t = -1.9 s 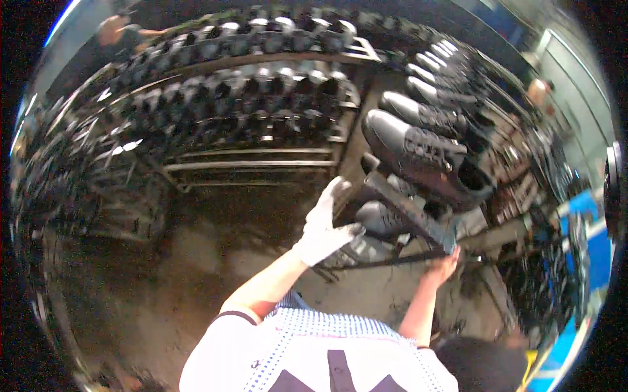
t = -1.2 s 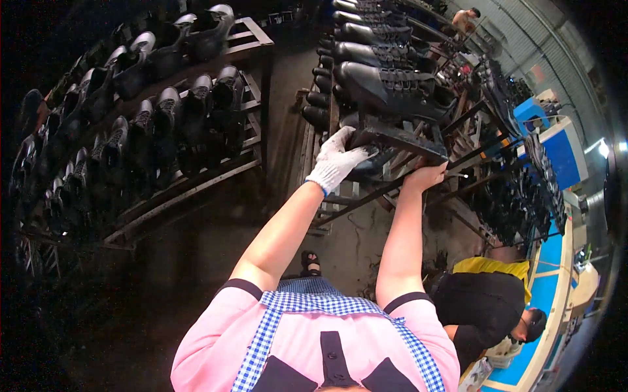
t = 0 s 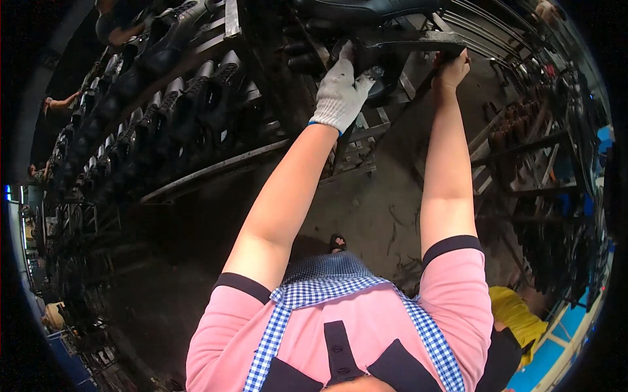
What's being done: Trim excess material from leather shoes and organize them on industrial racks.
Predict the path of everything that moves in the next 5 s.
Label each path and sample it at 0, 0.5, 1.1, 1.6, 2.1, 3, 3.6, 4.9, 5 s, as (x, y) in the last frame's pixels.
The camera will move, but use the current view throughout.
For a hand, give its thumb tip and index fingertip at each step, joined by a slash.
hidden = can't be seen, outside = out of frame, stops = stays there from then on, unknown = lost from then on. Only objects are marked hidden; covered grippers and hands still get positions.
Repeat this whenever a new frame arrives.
metal rack of black shoes: (363, 64) (350, 83) (328, 81) (328, 81) (377, 41) (352, 46) (348, 38) stops
metal rack of black and brown shoes: (520, 142) (520, 142) (520, 142) (520, 142) (520, 142) (520, 142) (520, 142) (545, 209) (549, 216)
small trimming knife: hidden hidden (364, 316) hidden hidden (475, 233) (559, 200) (519, 268) (524, 274)
left hand: (373, 79)/(347, 48) (353, 54)/(320, 33) (284, 105)/(290, 94) (297, 114)/(302, 111) (390, 79)/(399, 71) (348, 100)/(350, 98) (360, 113)/(362, 112) (502, 176)/(503, 160) (511, 177)/(509, 163)
right hand: (464, 47)/(447, 44) (428, 122)/(413, 125) (360, 310)/(349, 311) (347, 294)/(337, 295) (339, 306)/(329, 304) (471, 226)/(460, 224) (568, 197)/(556, 194) (525, 261)/(515, 251) (531, 267)/(522, 256)

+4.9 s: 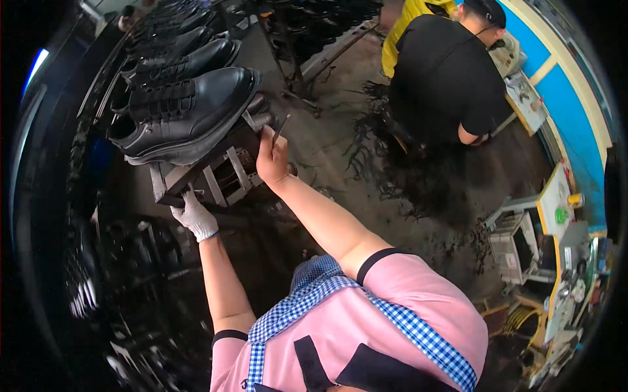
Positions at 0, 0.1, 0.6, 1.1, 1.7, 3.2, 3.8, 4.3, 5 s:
metal rack of black and brown shoes: (196, 132) (204, 122) (284, 50) (448, 181) (539, 235) (578, 181) (584, 175) (581, 166) (587, 153)
small trimming knife: (280, 130) (285, 121) (387, 92) (479, 156) hidden (588, 182) (588, 180) (582, 162) hidden
left hand: (186, 187)/(178, 183) (184, 179)/(176, 177) (232, 147)/(217, 143) (422, 260)/(411, 261) (543, 259)/(539, 256) (481, 174)/(476, 172) (484, 169)/(475, 161) (485, 170)/(476, 162) (526, 169)/(523, 169)
right hand: (265, 129)/(262, 142) (269, 120)/(264, 133) (372, 84)/(351, 90) (467, 157)/(449, 154) (552, 173)/(541, 161) (590, 177)/(584, 173) (589, 171)/(583, 169) (582, 154)/(576, 151) (578, 134)/(574, 131)

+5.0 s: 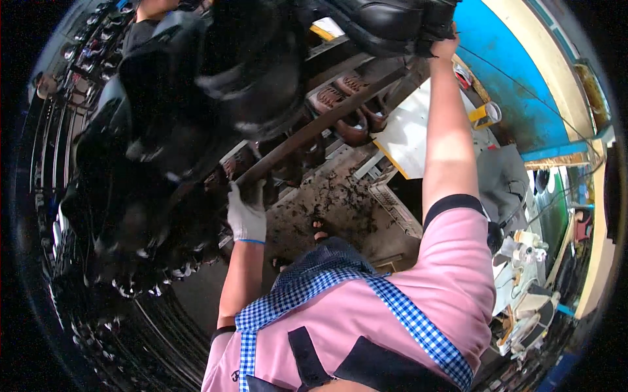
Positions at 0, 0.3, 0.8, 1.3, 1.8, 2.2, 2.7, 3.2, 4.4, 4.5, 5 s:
metal rack of black and brown shoes: (221, 147) (228, 142) (197, 262) stops
small trimming knife: hidden hidden (348, 195) (350, 245) (323, 240) (340, 230) (376, 269) (391, 274) (390, 248) stops
brown leather shoe: hidden hidden hidden hidden (235, 189) (306, 251) (313, 271) (314, 274) stops
left hand: (228, 185)/(236, 179) (259, 157)/(265, 152) (282, 197)/(286, 191) (252, 260)/(244, 250) (258, 195)/(250, 181) (276, 238)/(301, 224) (334, 288)/(345, 267) (339, 291)/(346, 280) (339, 291)/(348, 280) stops
right hand: (449, 23)/(438, 20) (470, 52)/(463, 49) (345, 193)/(340, 200) (341, 250)/(339, 256) (320, 246)/(320, 247) (311, 256)/(321, 222) (342, 284)/(369, 246) (360, 282)/(376, 255) (360, 262)/(375, 261) (359, 266)/(375, 260) (357, 276)/(383, 262)

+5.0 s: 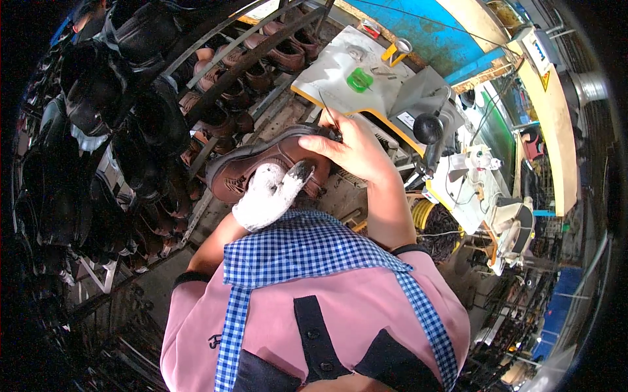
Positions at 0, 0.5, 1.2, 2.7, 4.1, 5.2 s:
small trimming knife: (329, 113) (324, 115) (336, 115) (337, 135) (317, 132) (303, 137)
brown leather shoe: (269, 165) (266, 165) (266, 164) (259, 146) (276, 146) (256, 146)
left hand: (298, 179)/(304, 171) (300, 174)/(309, 164) (304, 174)/(301, 181) (309, 153)/(300, 142) (286, 148)/(286, 136) (287, 150)/(280, 132)
right hand: (305, 143)/(327, 135) (311, 133)/(320, 132) (322, 121)/(323, 130) (321, 151)/(325, 147) (326, 153)/(328, 132) (313, 165)/(309, 144)

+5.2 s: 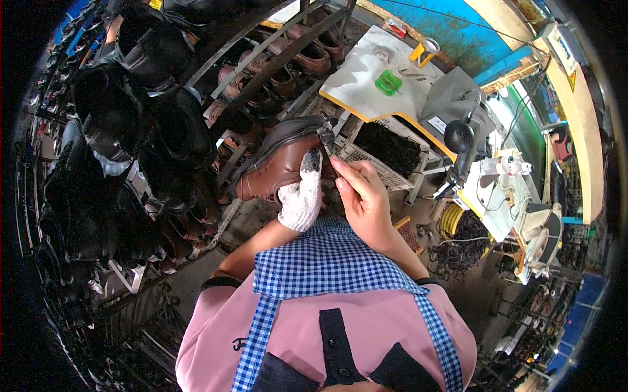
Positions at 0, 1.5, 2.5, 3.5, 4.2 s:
small trimming knife: (330, 153) (430, 176) (317, 170) (316, 187) (333, 175)
brown leather shoe: (283, 159) (291, 192) (284, 169) (231, 184) hidden
left hand: (315, 164)/(307, 145) (304, 197)/(303, 180) (293, 227)/(290, 212) (234, 200)/(224, 185) (289, 95)/(281, 74)
right hand: (340, 180)/(336, 160) (427, 152)/(431, 136) (304, 180)/(309, 163) (304, 197)/(310, 181) (335, 171)/(333, 178)

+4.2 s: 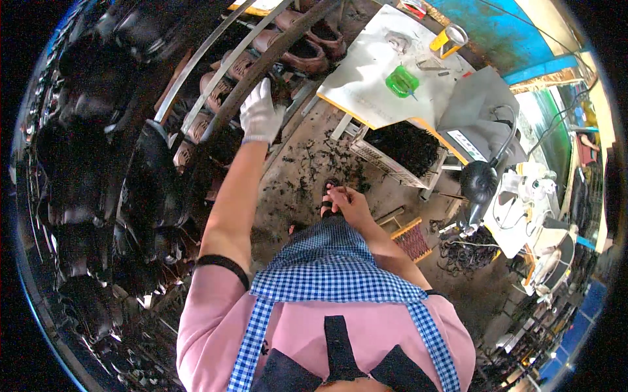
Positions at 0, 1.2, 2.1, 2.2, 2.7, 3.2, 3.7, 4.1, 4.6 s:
small trimming knife: (331, 196) (371, 209) (359, 225) (359, 221) (357, 207) stops
brown leather shoe: (271, 86) (301, 245) (290, 255) (290, 252) (293, 243) (297, 245) (293, 245) (292, 245) (294, 240)
left hand: (278, 105)/(266, 80) (324, 269)/(336, 241) (327, 267)/(338, 245) (328, 265)/(338, 246) (330, 251)/(337, 234) (333, 252)/(337, 236) (330, 254)/(338, 233) (328, 251)/(334, 245) (327, 246)/(334, 227)
right hand: (333, 193)/(331, 197) (337, 243)/(365, 220) (342, 242)/(366, 227) (345, 237)/(367, 223) (346, 224)/(365, 207) (352, 234)/(367, 218) (354, 225)/(367, 223) (352, 227)/(364, 224) (355, 216)/(363, 218)

